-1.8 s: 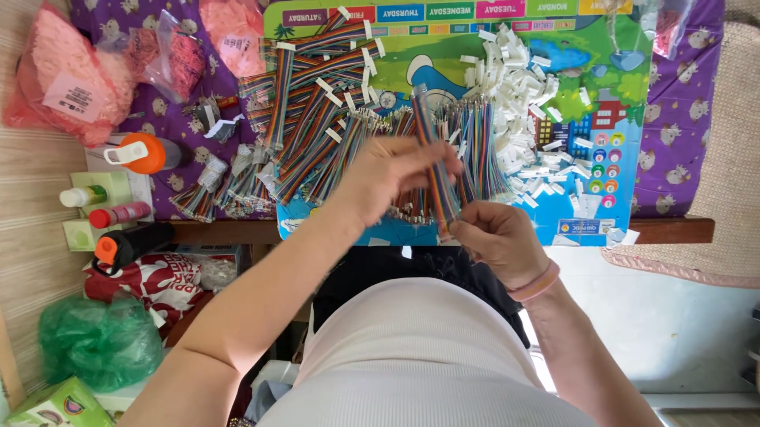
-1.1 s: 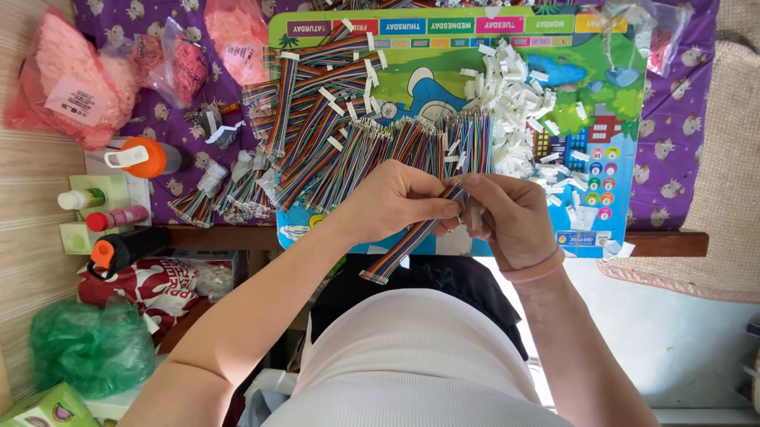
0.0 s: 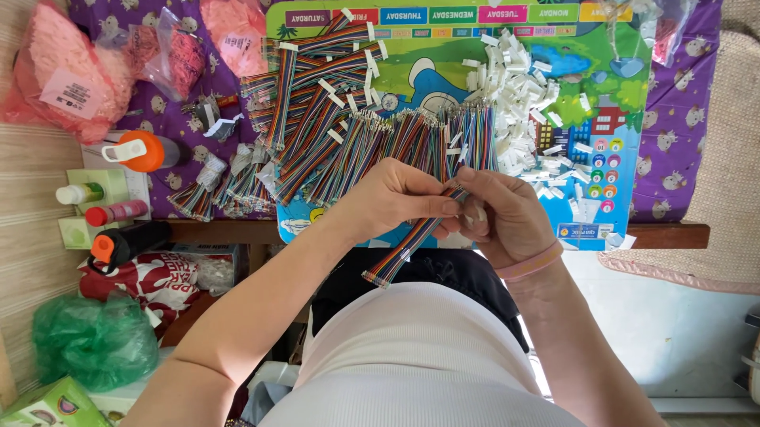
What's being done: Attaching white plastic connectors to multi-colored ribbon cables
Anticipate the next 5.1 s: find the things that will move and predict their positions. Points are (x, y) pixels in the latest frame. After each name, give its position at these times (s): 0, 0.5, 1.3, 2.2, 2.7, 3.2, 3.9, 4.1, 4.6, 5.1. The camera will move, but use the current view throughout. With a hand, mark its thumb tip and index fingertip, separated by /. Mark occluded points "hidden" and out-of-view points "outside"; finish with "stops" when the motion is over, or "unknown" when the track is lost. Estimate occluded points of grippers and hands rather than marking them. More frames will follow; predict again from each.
multi-colored ribbon cable: (413, 237) (413, 234) (401, 222) (387, 238) (376, 228) (376, 230) (376, 224) (376, 228) (374, 232) (377, 240)
left hand: (452, 209)/(456, 211) (451, 208)/(452, 211) (445, 190)/(445, 197) (440, 235)/(439, 241) (428, 232)/(426, 237) (429, 234)/(428, 240) (427, 228)/(432, 227) (426, 226)/(429, 230) (423, 230)/(428, 234) (426, 232)/(430, 239)
right hand: (465, 175)/(456, 188) (468, 179)/(465, 213) (475, 169)/(444, 170) (448, 218)/(436, 209) (455, 220)/(439, 208) (458, 222)/(441, 212) (455, 221)/(444, 211) (450, 221)/(444, 211) stops

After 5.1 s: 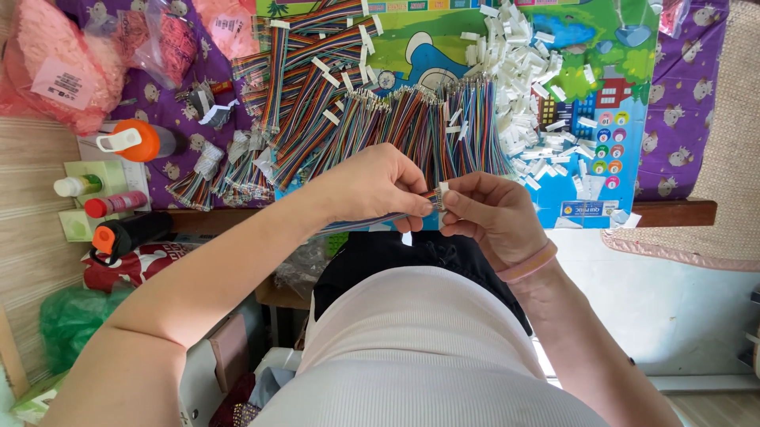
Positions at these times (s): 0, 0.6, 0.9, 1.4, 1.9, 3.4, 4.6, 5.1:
left hand: (423, 208)/(428, 215) (426, 209)/(430, 215) (419, 208)/(423, 223) (422, 206)/(427, 226) (417, 205)/(426, 217) (420, 192)/(413, 204) (431, 192)/(421, 199) (425, 189)/(422, 201)

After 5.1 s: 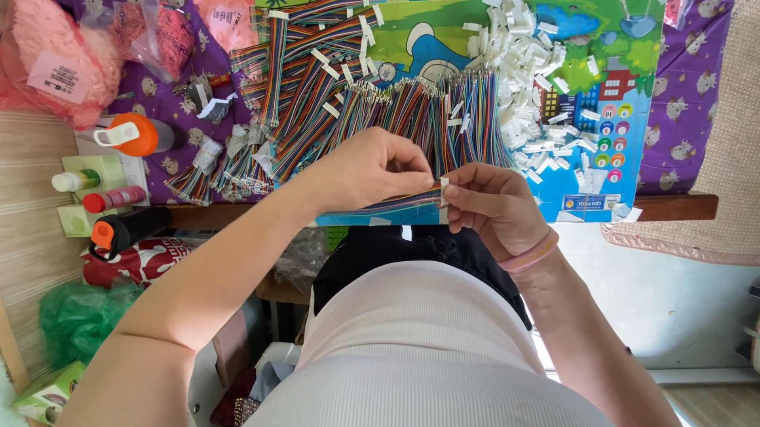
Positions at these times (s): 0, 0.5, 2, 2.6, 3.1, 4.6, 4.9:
multi-colored ribbon cable: (378, 206) (380, 195) (379, 185) (380, 181) (374, 183) hidden hidden
left hand: (428, 183)/(424, 194) (429, 191)/(415, 205) (426, 190)/(415, 197) (433, 187)/(433, 165) (427, 188)/(415, 198) (373, 166)/(354, 152) (364, 183)/(344, 157)
right hand: (446, 191)/(442, 188) (447, 185)/(442, 184) (460, 187)/(451, 185) (458, 183)/(451, 181) (445, 189)/(441, 194) (531, 117)/(532, 125) (545, 115)/(541, 130)

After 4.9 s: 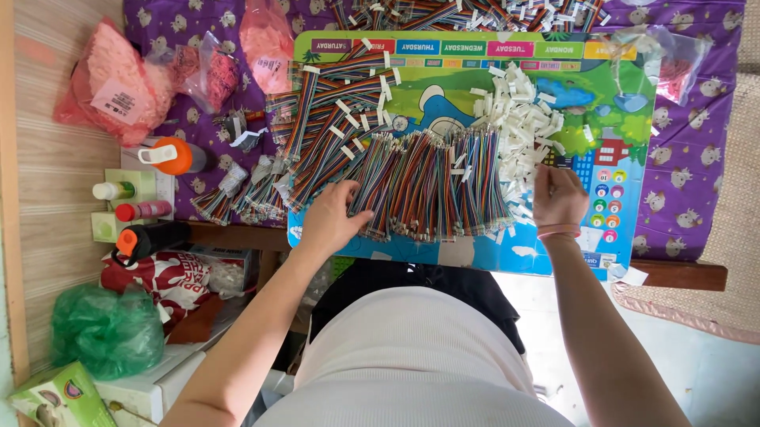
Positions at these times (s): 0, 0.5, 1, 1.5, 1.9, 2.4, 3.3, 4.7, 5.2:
multi-colored ribbon cable: hidden hidden (374, 143) (398, 159) (420, 148) (397, 145) (398, 228) (376, 229) (374, 228)
handful of white plastic connectors: hidden (550, 198) (542, 183) (464, 212) hidden hidden (470, 215) (451, 230) (459, 221)
left hand: (371, 213)/(356, 188) (367, 220)/(356, 213) (366, 159)/(362, 153) (390, 184)/(406, 171) (420, 208)/(414, 157) (424, 191)/(430, 185) (439, 196)/(440, 205) (420, 202)/(421, 209) (412, 203)/(417, 208)
right hand: (544, 168)/(541, 181) (565, 176)/(556, 174) (570, 149)/(549, 159) (449, 171)/(429, 189) (436, 207)/(434, 201) (420, 212)/(423, 221) (448, 169)/(442, 172) (436, 181)/(423, 187) (458, 198)/(423, 178)

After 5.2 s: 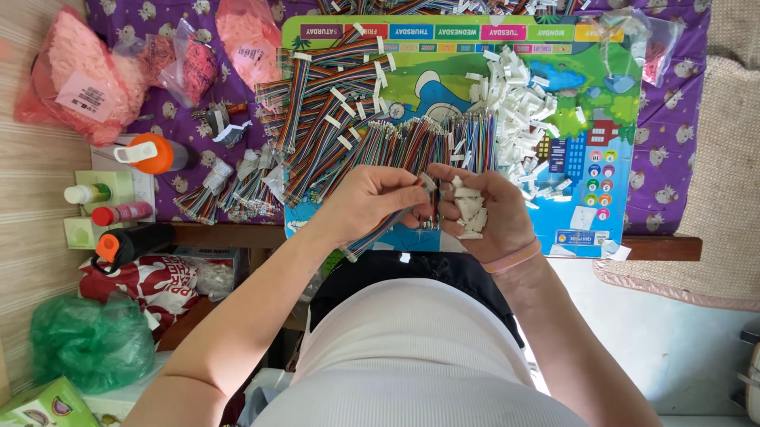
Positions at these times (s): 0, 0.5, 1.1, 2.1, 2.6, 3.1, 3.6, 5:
multi-colored ribbon cable: (389, 221) (387, 227) (369, 219) (367, 212) (368, 210) (368, 213) (367, 206) (366, 191)
handful of white plastic connectors: (469, 210) (470, 222) (474, 226) (477, 222) (474, 219) (467, 205) (462, 209) (467, 222)
left hand: (428, 194)/(432, 199) (437, 215)/(437, 219) (426, 213)/(423, 218) (422, 210)/(422, 214) (424, 208)/(424, 214) (413, 207)/(415, 223) (417, 196)/(418, 213) (422, 194)/(415, 196)
right hand: (468, 187)/(430, 169) (443, 196)/(430, 185) (444, 206)/(435, 198) (440, 205)/(436, 198) (439, 203)/(435, 197) (433, 205)/(434, 198) (431, 200)/(431, 194) (440, 192)/(434, 189)

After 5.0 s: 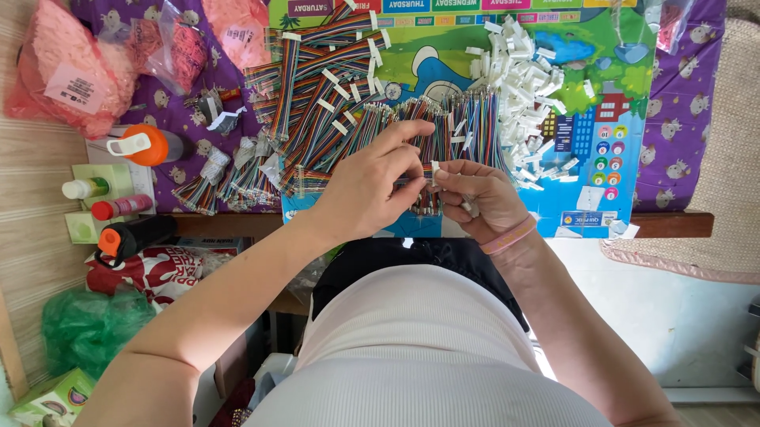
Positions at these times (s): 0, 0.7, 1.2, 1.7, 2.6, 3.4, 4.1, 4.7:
multi-colored ribbon cable: (362, 179) (351, 167) hidden hidden hidden hidden hidden hidden
handful of white plastic connectors: (469, 208) (459, 204) (470, 195) (447, 218) hidden hidden (468, 192) (463, 199)
white plastic connector: (435, 173) (416, 157) hidden hidden hidden hidden hidden hidden
multi-colored ribbon cable: hidden hidden hidden (410, 146) (425, 123) (390, 188) (391, 213) (384, 207)
left hand: (421, 182)/(413, 184) (403, 166)/(396, 171) (391, 173)/(379, 172) (411, 155)/(405, 165) (440, 171)/(447, 171) (421, 118)/(428, 127) (439, 173)/(443, 180) (435, 180)/(431, 184)
right hand: (440, 177)/(435, 173) (431, 167)/(428, 171) (455, 162)/(445, 158) (425, 186)/(419, 210) (431, 188)/(429, 198) (446, 181)/(434, 192) (447, 146)/(444, 167) (445, 148)/(437, 176)

